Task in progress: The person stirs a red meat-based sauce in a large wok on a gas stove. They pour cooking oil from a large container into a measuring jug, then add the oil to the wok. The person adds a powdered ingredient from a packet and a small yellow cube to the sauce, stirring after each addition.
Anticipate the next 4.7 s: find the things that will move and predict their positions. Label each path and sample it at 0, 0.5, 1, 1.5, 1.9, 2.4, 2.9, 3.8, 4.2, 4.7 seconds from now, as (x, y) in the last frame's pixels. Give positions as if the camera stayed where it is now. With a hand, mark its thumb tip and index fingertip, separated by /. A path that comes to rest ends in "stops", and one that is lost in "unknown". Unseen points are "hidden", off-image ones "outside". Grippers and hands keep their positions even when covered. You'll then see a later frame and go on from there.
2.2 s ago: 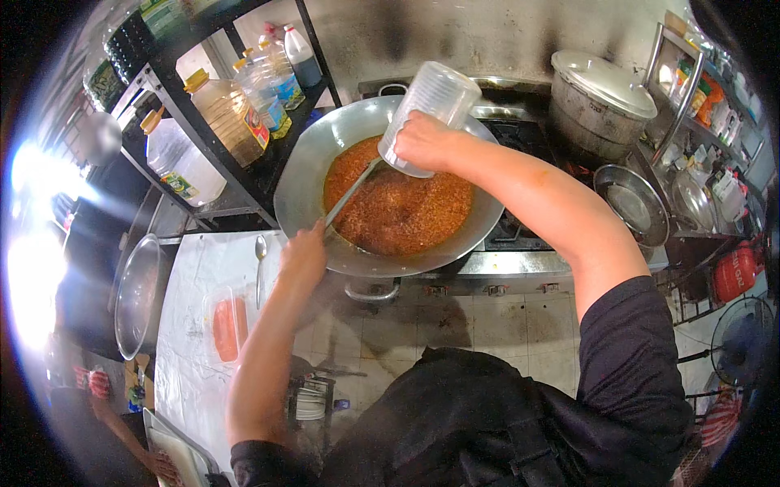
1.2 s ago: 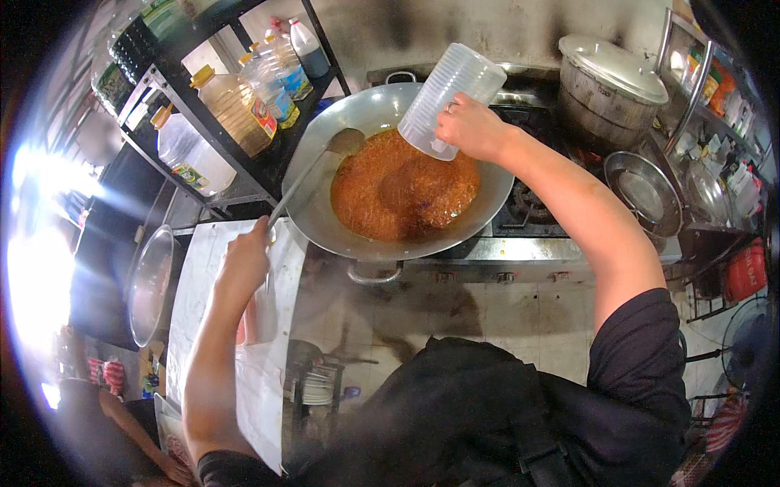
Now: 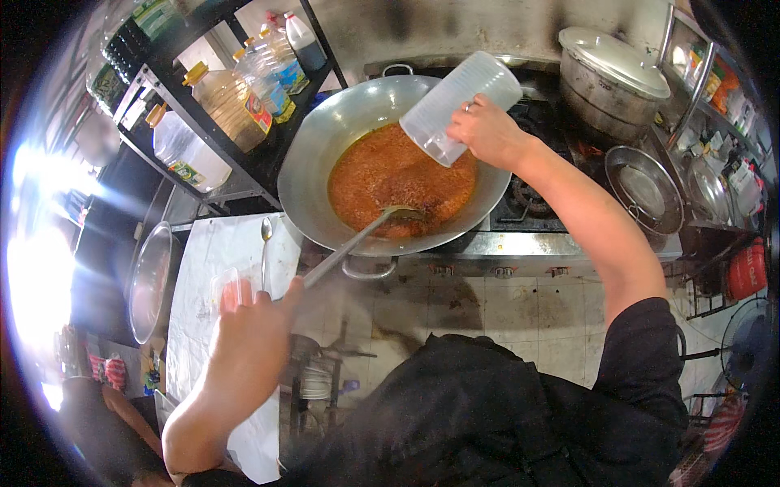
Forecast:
clear plastic measuring jug: (461, 106) (493, 82) (567, 84) (715, 165) (760, 280) (755, 223) (722, 179) (709, 189) (715, 183) (762, 191)
long metal spatula: (350, 245) (355, 176) (402, 175) (358, 242) (367, 196) (411, 161) (463, 198) (376, 186) (405, 198) (495, 175)
left hand: (265, 315)/(294, 275) (322, 230)/(322, 206) (359, 220)/(364, 204) (277, 312)/(298, 276) (306, 244)/(315, 223) (374, 202)/(378, 189) (448, 258)/(435, 241) (378, 231)/(363, 226) (408, 261)/(387, 244) (493, 240)/(459, 219)
right hand: (467, 131)/(462, 134) (517, 79)/(520, 78) (620, 89)/(618, 92) (745, 210)/(742, 211) (761, 300)/(762, 301) (756, 240)/(755, 238) (722, 187)/(719, 189) (712, 213)/(715, 215) (713, 194)/(712, 196) (756, 208)/(757, 207)

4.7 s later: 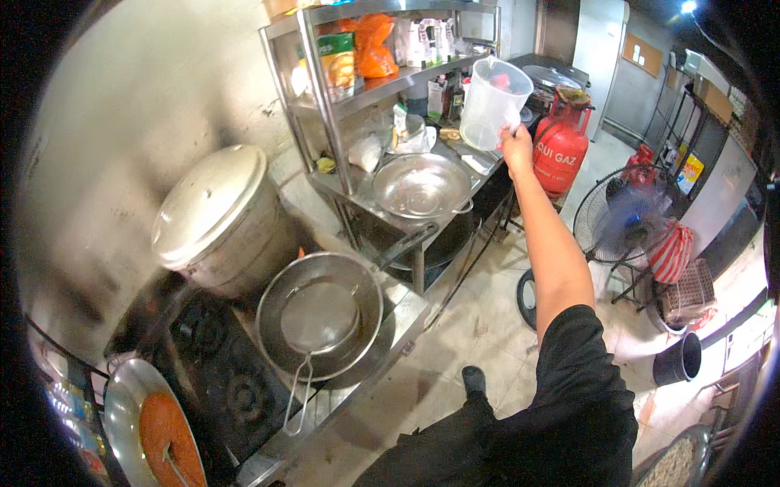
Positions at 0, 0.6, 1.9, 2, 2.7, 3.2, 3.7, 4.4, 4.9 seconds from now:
clear plastic measuring jug: (494, 105) (441, 138) (446, 128) stops
long metal spatula: (178, 471) outside stops
silver and green powder pouch: (408, 131) (408, 131) (410, 134) (408, 137) (411, 92) (464, 91) (490, 130) (476, 385) outside
steel colander: (422, 186) (422, 186) (441, 189) (442, 188) (431, 188) (423, 186) stops
left hand: outside (336, 350)/(296, 348) (405, 130)/(389, 130) (401, 136)/(388, 137) (389, 76)/(383, 78) (441, 72)/(438, 78) (518, 116)/(509, 112) (560, 429)/(549, 431) outside
right hand: (501, 130)/(501, 128) (451, 154)/(451, 150) (482, 216)/(478, 208) (483, 215)/(479, 207) (464, 205)/(459, 201) (484, 148)/(463, 155) (465, 165)/(444, 174) (439, 330)/(416, 359) (405, 453)/(390, 468)

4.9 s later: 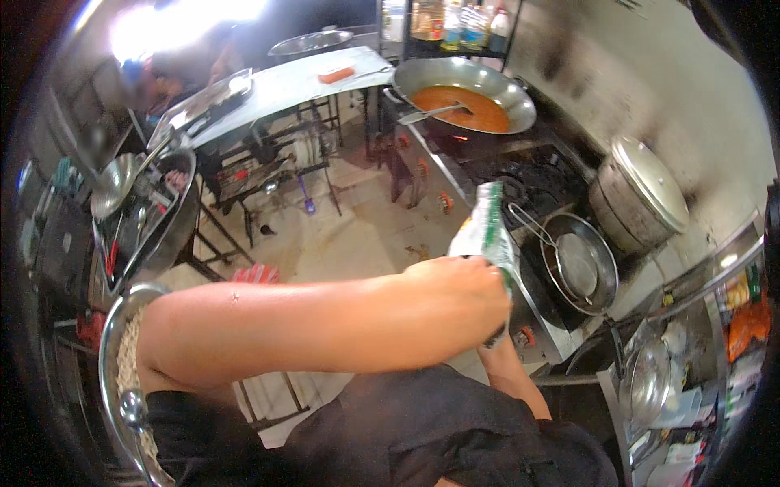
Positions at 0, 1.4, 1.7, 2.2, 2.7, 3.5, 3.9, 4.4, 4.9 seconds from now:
silver and green powder pouch: (485, 243) (465, 162) (474, 164) (475, 155) (467, 170) (463, 169) (468, 170) (490, 164) (493, 171)
small metal measuring spoon: hidden hidden hidden hidden hidden hidden hidden (474, 104) (490, 88)
left hand: (446, 329)/(451, 320) (427, 137)/(429, 140) (447, 125)/(443, 124) (430, 129)/(436, 132) (422, 137)/(427, 141) (435, 130)/(436, 133) (444, 121)/(442, 125) (465, 92)/(463, 94) (479, 81)/(477, 84)
right hand: (491, 276)/(467, 265) (485, 195)/(461, 189) (489, 194)/(467, 185) (507, 192)/(492, 184) (494, 189)/(494, 186) (474, 184)/(474, 185) (482, 189)/(482, 190) (496, 186)/(496, 184) (493, 195)/(494, 192)

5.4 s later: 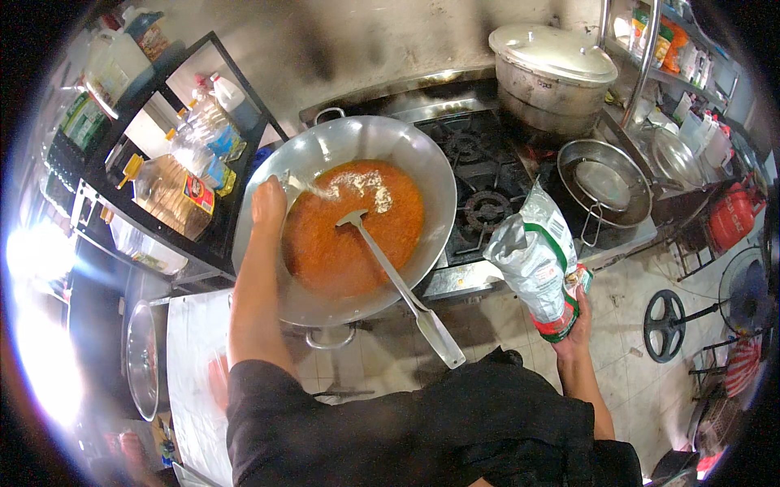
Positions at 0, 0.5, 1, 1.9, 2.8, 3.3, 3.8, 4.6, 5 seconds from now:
silver and green powder pouch: (539, 262) (521, 269) (506, 280) (483, 254) (528, 274) (596, 293) (700, 293) (736, 215) (731, 163)
small metal measuring spoon: (311, 189) (294, 198) (325, 215) (412, 262) (288, 227) (500, 189) hidden hidden hidden
left hand: (277, 188)/(276, 188) (274, 208)/(273, 209) (463, 329)/(466, 319) (390, 256)/(391, 264) (278, 241)/(278, 237) (446, 189)/(442, 194) (734, 297)/(740, 255) (745, 200)/(742, 203) (741, 148)/(739, 151)
right hand: (583, 285)/(562, 272) (565, 290)/(537, 282) (543, 288)/(514, 281) (537, 262)/(513, 255) (578, 294)/(552, 279) (635, 322)/(606, 308) (712, 330)/(700, 305) (736, 238)/(726, 221) (731, 176)/(736, 175)

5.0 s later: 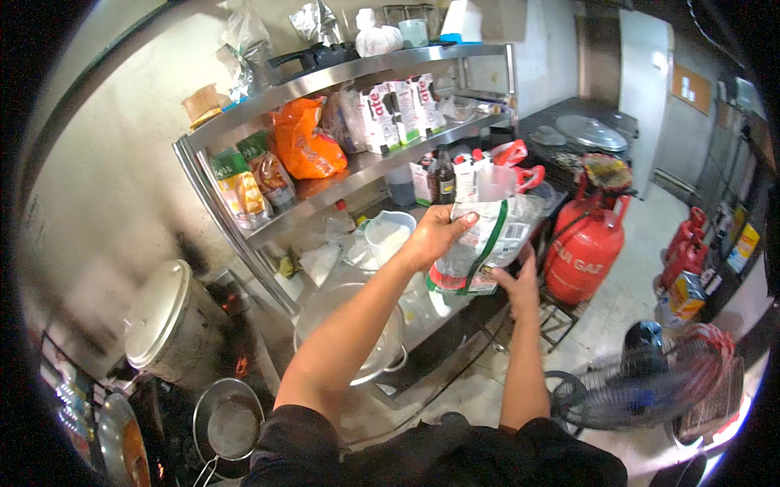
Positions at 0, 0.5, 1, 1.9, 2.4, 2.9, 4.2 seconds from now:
silver and green powder pouch: (483, 247) (450, 196) (453, 196) (448, 186) stops
left hand: (475, 217)/(480, 221) (407, 217)/(406, 213) (350, 309)/(342, 291) (330, 444)/(306, 420) (328, 450)/(307, 426) (347, 416)/(328, 394) (329, 457)/(307, 436)
right hand: (491, 272)/(516, 246) (464, 187)/(467, 188) (454, 204)/(467, 203) (416, 203)/(417, 200) (411, 241)/(411, 242) (456, 216)/(458, 220) (267, 150)/(253, 141)

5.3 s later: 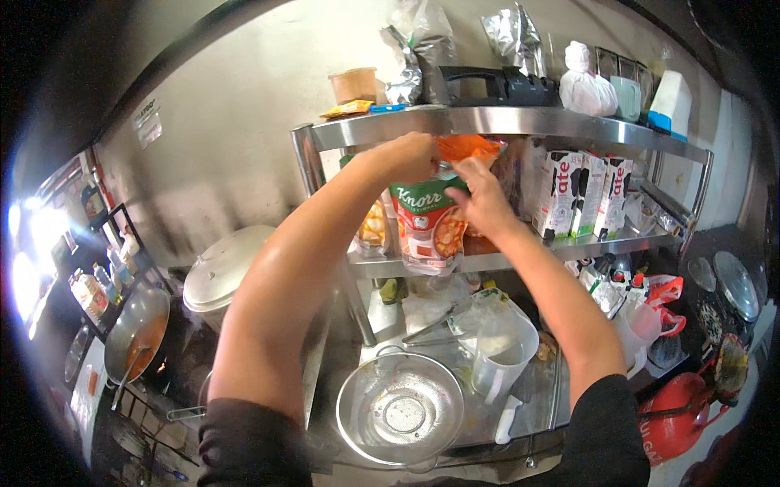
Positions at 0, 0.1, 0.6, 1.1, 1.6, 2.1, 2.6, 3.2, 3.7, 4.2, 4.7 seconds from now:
red and green Knorr pouch: (429, 225) (429, 218) (421, 221) (416, 220) (418, 218) (424, 191) (377, 218) hidden hidden hidden hidden
yellow wrapped bouillon cubes: hidden hidden hidden hidden hidden (371, 144) (248, 425) outside (141, 473) (121, 441) (115, 420)
left hand: (427, 167)/(428, 164) (424, 176)/(420, 174) (431, 192)/(422, 194) (423, 196)/(413, 198) (422, 191)/(411, 193) (388, 137)/(388, 143) (249, 420)/(263, 416) outside (139, 475)/(136, 466) (122, 445)/(119, 437) (112, 424)/(110, 418)
right hand: (448, 196)/(451, 169) (435, 212)/(465, 165) (404, 263)/(452, 215) (403, 257)/(447, 213) (404, 254)/(444, 215) (406, 227)/(446, 199) (353, 299)/(378, 272) outside (143, 473)/(145, 473) (122, 441)/(124, 443) (118, 423)/(119, 425)

